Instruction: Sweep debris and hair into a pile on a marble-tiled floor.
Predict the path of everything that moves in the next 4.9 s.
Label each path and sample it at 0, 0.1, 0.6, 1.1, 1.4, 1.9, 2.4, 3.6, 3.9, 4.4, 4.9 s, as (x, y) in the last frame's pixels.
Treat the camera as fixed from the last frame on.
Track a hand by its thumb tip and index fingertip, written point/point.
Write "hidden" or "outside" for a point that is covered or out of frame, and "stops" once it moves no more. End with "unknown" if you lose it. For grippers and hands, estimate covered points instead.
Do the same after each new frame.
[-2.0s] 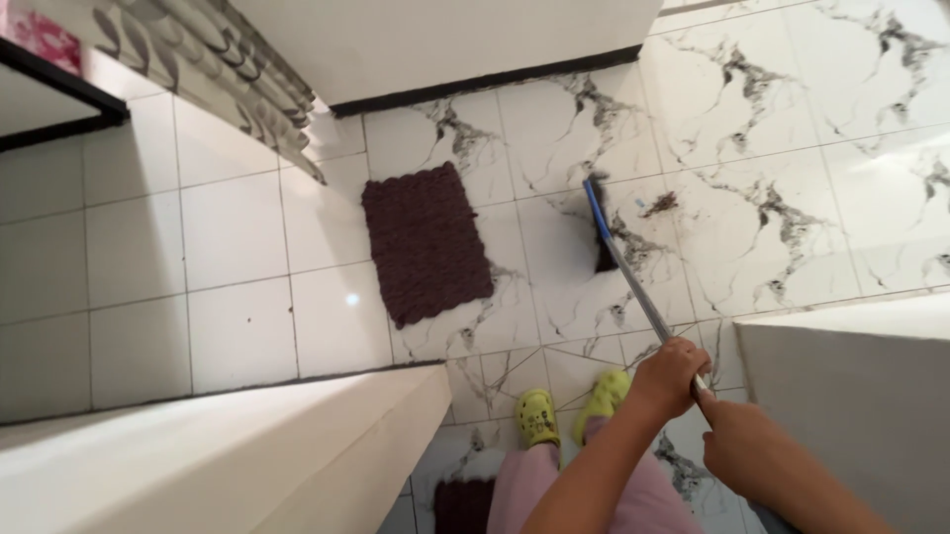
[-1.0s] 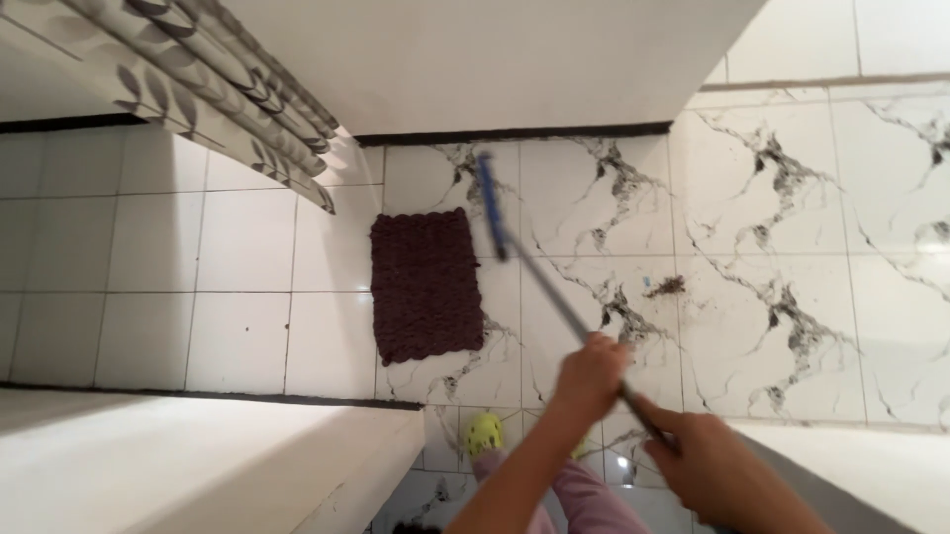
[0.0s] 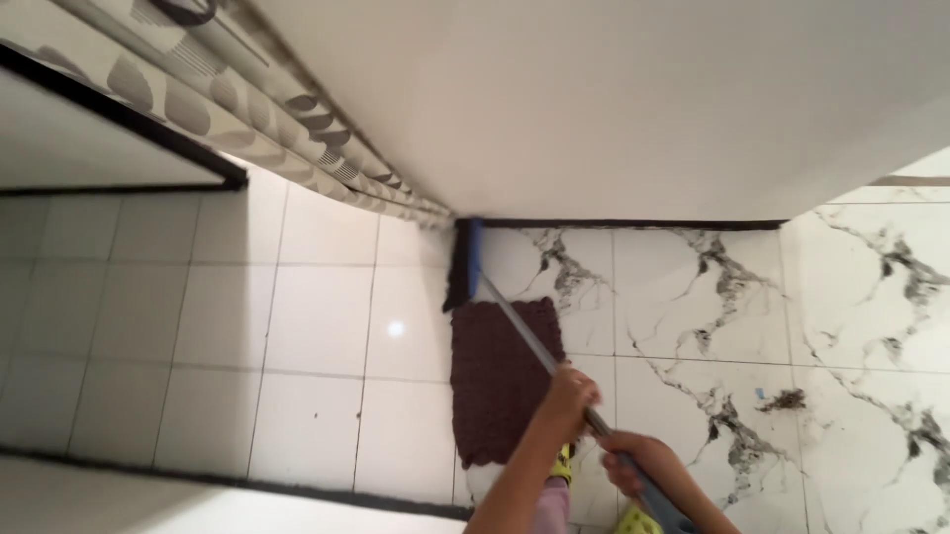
blue broom with metal handle: (522, 329) (574, 335) (802, 386) (772, 437) (883, 454) (823, 455) (868, 446) (917, 497) outside (906, 493) outside
left hand: (591, 408)/(596, 403) (642, 424)/(645, 418) (875, 515)/(861, 506) outside outside outside outside outside outside outside outside
right hand: (606, 440)/(619, 459) (653, 457)/(669, 481) outside outside outside outside outside outside outside outside outside

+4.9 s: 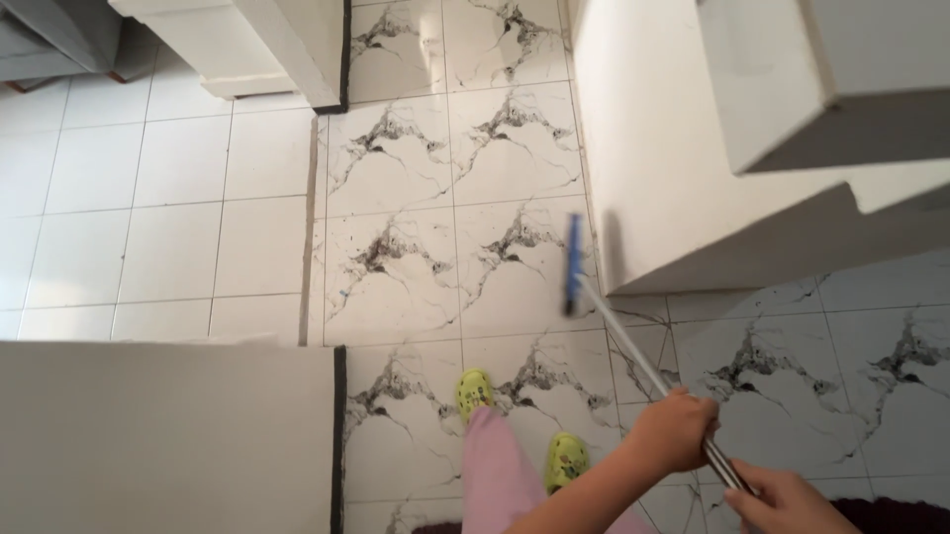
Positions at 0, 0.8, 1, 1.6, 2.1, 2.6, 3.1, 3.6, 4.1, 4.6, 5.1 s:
blue broom with metal handle: (635, 353) (553, 340) (597, 400) (499, 393) (421, 327) (368, 416) (375, 391) (363, 294) (382, 292) (377, 261) (482, 270)
left hand: (700, 435)/(697, 422) (610, 420)/(602, 402) (659, 488)/(650, 468) (567, 456)/(562, 450) (480, 377)/(477, 367) (455, 366)/(449, 376) (444, 352)/(433, 356) (431, 262)/(430, 267) (440, 270)/(441, 281) (437, 257)/(431, 259) (508, 334)/(506, 319)
right hand: (715, 486)/(710, 476) (625, 463)/(626, 452) (666, 521)/outside (592, 508)/(586, 494) (492, 414)/(490, 401) (499, 295)/(527, 302) (445, 323)/(456, 316) (453, 226)/(459, 222) (437, 233)/(454, 220) unknown

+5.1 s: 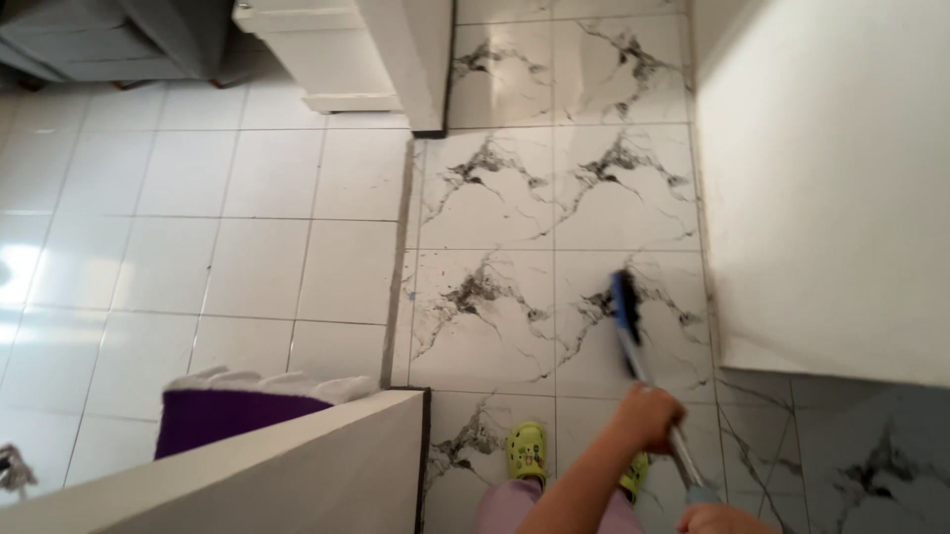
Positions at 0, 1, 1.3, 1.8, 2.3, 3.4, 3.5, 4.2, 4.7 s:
blue broom with metal handle: (641, 371) (773, 328) (679, 288) (751, 201) (655, 111) (730, 200) (719, 203) (643, 215) (445, 260)
left hand: (673, 452)/(668, 432) (809, 419)/(804, 409) (736, 357)/(721, 357) (824, 262)/(811, 267) (672, 173)/(661, 177) (752, 264)/(761, 255) (737, 288)/(745, 278) (706, 276)/(692, 282) (519, 299)/(505, 300)

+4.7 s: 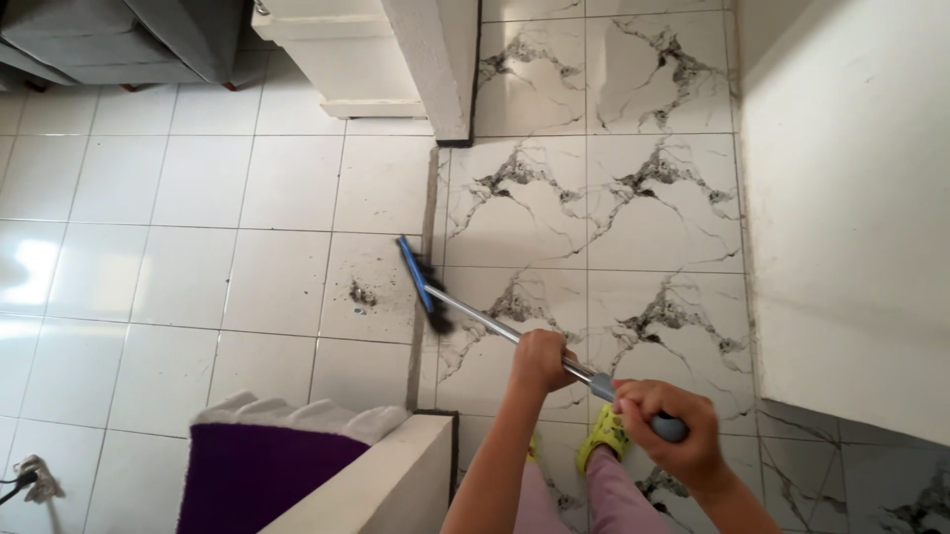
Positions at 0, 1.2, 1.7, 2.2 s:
blue broom with metal handle: (502, 329) (508, 434) (544, 389) (821, 368)
left hand: (576, 361)/(561, 363) (586, 456)/(572, 462) (644, 423)/(627, 429) (816, 456)/(829, 450)
right hand: (624, 402)/(644, 418) outside (753, 518)/outside (816, 497)/(843, 486)

